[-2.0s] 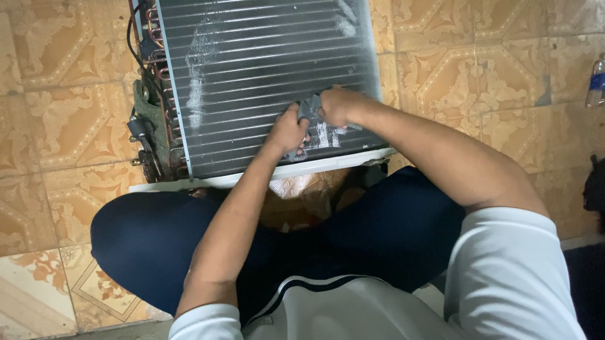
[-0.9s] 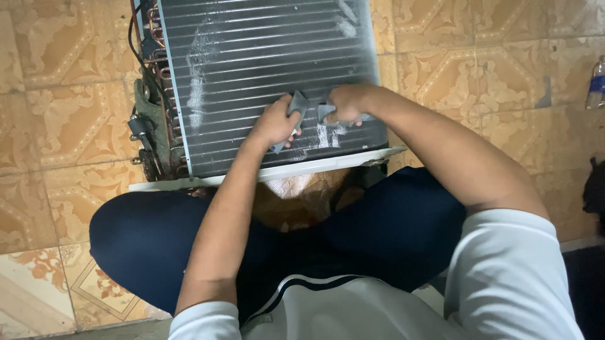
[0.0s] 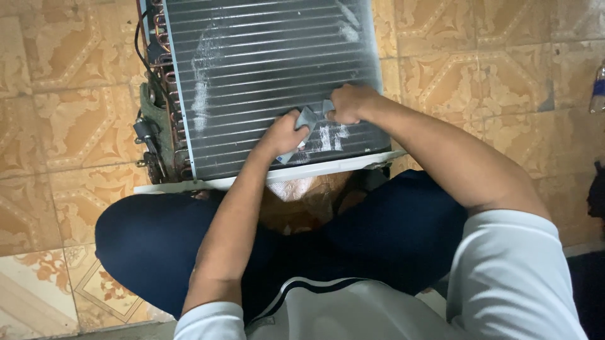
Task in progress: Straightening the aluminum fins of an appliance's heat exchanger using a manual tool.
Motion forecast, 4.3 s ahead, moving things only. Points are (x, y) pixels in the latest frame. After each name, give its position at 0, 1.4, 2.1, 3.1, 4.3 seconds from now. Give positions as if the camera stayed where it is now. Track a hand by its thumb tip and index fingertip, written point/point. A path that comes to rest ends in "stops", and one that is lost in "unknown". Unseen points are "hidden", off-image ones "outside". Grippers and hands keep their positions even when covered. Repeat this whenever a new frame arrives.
left hand: (308, 131)/(302, 128) (308, 126)/(305, 125) (312, 126)/(307, 121) (314, 127)/(310, 121) (303, 115)/(303, 108)
right hand: (330, 114)/(347, 118) (325, 112)/(337, 111) (327, 113)/(338, 116) (328, 114)/(339, 121) (321, 115)/(332, 111)

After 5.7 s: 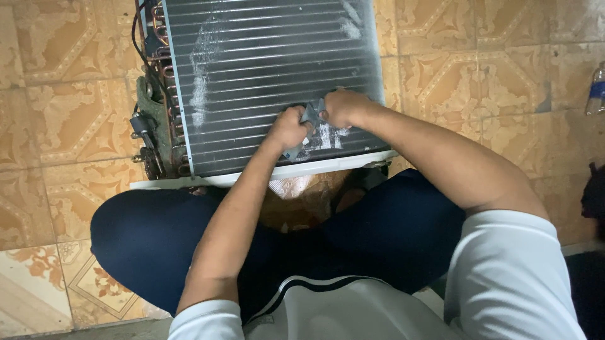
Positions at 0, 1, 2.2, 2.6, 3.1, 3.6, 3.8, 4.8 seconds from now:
left hand: (310, 128)/(310, 123) (300, 120)/(300, 118) (308, 125)/(308, 122) (310, 127)/(310, 123) (310, 128)/(308, 119) (311, 127)/(308, 119) (312, 127)/(309, 119) (305, 116)/(305, 113)

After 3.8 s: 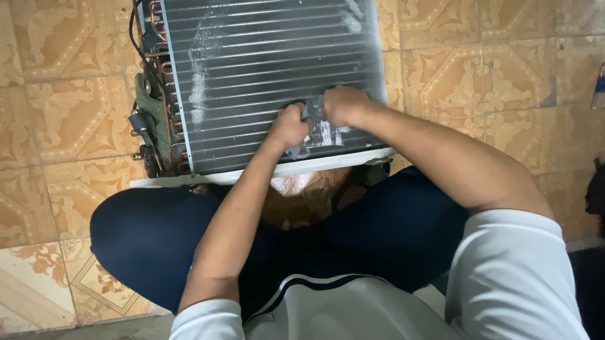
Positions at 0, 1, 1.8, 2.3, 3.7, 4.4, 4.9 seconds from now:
gray flat fin tool: (338, 110) (337, 102) (339, 112) (339, 112) (346, 99) (340, 104) (339, 107)
left hand: (312, 124)/(309, 115) (305, 113)/(305, 110) (307, 128)/(306, 126) (307, 130)/(308, 128) (304, 119)/(304, 115) (308, 120)/(308, 114) (309, 119)/(308, 113)
right hand: (328, 110)/(338, 120) (321, 105)/(335, 110) (328, 118)/(343, 126) (326, 115)/(341, 126) (331, 99)/(347, 109) (326, 106)/(340, 117) (327, 107)/(340, 117)

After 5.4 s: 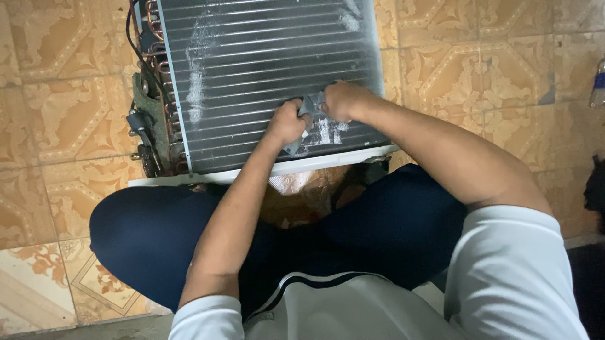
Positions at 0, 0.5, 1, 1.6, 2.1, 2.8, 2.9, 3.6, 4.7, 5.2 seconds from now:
gray flat fin tool with white label: (301, 125) (301, 125) (299, 126) (295, 120) (296, 123) (299, 124) (300, 125) (300, 125) (292, 122) (283, 146)
gray flat fin tool: (338, 106) (338, 107) (336, 107) (341, 96) (340, 102) (337, 104) (337, 104) (331, 108) (348, 98) (341, 122)
left hand: (309, 120)/(307, 113) (307, 119)/(306, 112) (308, 119)/(308, 117) (301, 114)/(302, 109) (305, 118)/(303, 109) (307, 119)/(308, 114) (307, 118)/(308, 113) (308, 118)/(306, 112) (299, 112)/(297, 108) (294, 147)/(288, 145)
right hand: (325, 107)/(340, 116) (327, 109)/(339, 118) (321, 107)/(332, 111) (324, 95)/(335, 97) (325, 99)/(335, 101) (324, 101)/(335, 111) (323, 102)/(335, 112) (325, 106)/(329, 115) (335, 98)/(336, 90) (334, 152)/(342, 137)

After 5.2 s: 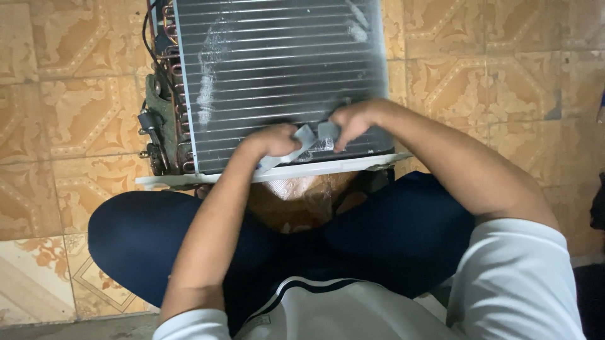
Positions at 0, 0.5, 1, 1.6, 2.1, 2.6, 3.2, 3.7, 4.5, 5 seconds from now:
gray flat fin tool with white label: (288, 148) (265, 170) (267, 175) (268, 137) (280, 137) (279, 137) (293, 141) (294, 140) (298, 139) (299, 139)
gray flat fin tool: (346, 127) (334, 159) (336, 164) (367, 102) (364, 113) (353, 120) (350, 124) (348, 126) stops
left hand: (300, 149)/(293, 147) (278, 170)/(275, 164) (279, 174)/(275, 172) (283, 137)/(283, 137) (290, 135)/(291, 124) (284, 133)/(291, 120) (296, 141)/(297, 132) (299, 136)/(296, 129) (306, 134)/(302, 130) (305, 135)/(304, 132)
right hand: (339, 156)/(347, 141) (335, 178)/(332, 165) (341, 180)/(334, 170) (348, 136)/(371, 113) (346, 117)/(349, 110) (341, 127)/(341, 117) (332, 128)/(332, 120) (327, 127)/(335, 130) stops

